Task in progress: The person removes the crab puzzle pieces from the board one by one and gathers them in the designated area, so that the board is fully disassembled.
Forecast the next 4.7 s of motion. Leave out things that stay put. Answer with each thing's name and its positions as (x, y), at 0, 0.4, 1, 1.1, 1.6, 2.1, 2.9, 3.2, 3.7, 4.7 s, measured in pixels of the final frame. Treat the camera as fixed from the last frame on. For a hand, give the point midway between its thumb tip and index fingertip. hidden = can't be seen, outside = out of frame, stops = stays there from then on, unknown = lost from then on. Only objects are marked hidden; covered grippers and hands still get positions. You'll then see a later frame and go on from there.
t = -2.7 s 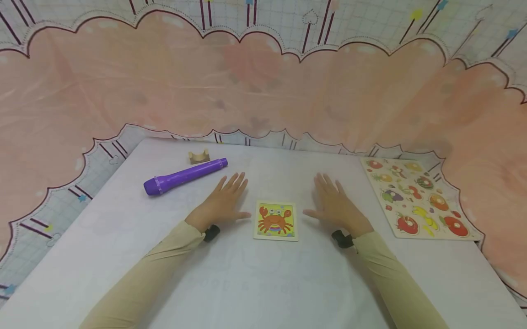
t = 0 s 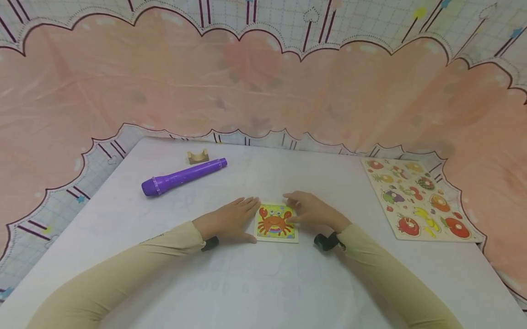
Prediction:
right hand: (278, 209) (277, 213) (278, 213) (279, 213) (277, 214) (276, 213) (273, 213) (270, 213) (264, 213) (261, 212)

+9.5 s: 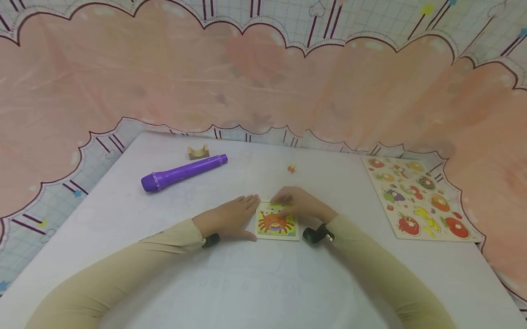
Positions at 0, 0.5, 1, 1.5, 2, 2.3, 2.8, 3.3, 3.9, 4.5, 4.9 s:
crab eyes puzzle piece: (276, 208) (276, 208) (276, 208) (275, 207) (276, 206) (275, 206) (275, 206) (275, 206) (278, 205) (302, 184) (307, 167)
right hand: (268, 209) (266, 211) (266, 210) (266, 209) (269, 207) (271, 207) (272, 207) (271, 208) (272, 206) (298, 185) (303, 169)

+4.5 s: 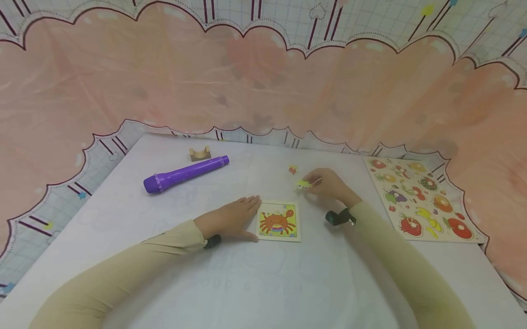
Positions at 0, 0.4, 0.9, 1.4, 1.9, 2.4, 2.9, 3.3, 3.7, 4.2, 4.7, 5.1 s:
crab eyes puzzle piece: (303, 185) (308, 168) stops
right hand: (299, 186) (305, 170) (306, 171) (306, 171) (303, 169) (300, 181) (284, 215) (281, 218) (282, 217) (282, 218) (283, 214) (285, 211)

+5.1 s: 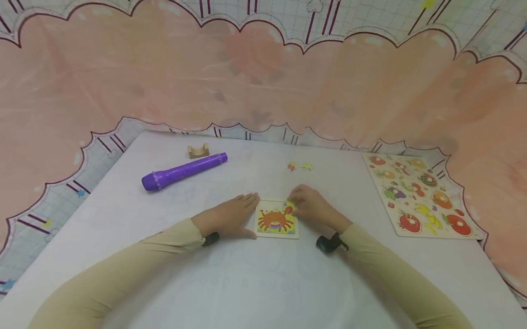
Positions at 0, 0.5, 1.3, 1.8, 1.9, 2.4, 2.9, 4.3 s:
crab claw puzzle piece: (289, 208) (289, 209) (290, 209) (290, 207) (292, 205) (321, 173) (323, 168) hidden
right hand: (284, 208) (284, 207) (284, 207) (285, 205) (286, 204) (316, 174) (320, 168) (308, 180)

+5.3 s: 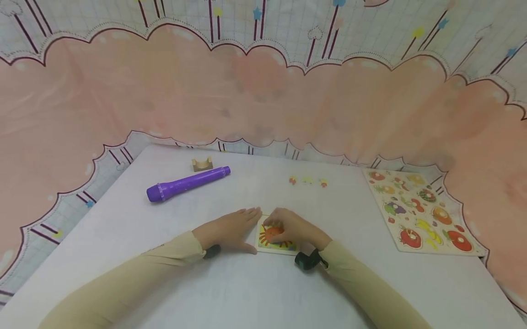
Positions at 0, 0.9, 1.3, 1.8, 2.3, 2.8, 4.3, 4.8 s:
crab legs puzzle piece: (267, 233) (268, 231) (269, 230) (269, 230) (269, 229) (272, 225) (294, 188) (295, 188)
right hand: (260, 233) (262, 232) (261, 232) (261, 231) (262, 231) (265, 224) (291, 190) (292, 189)

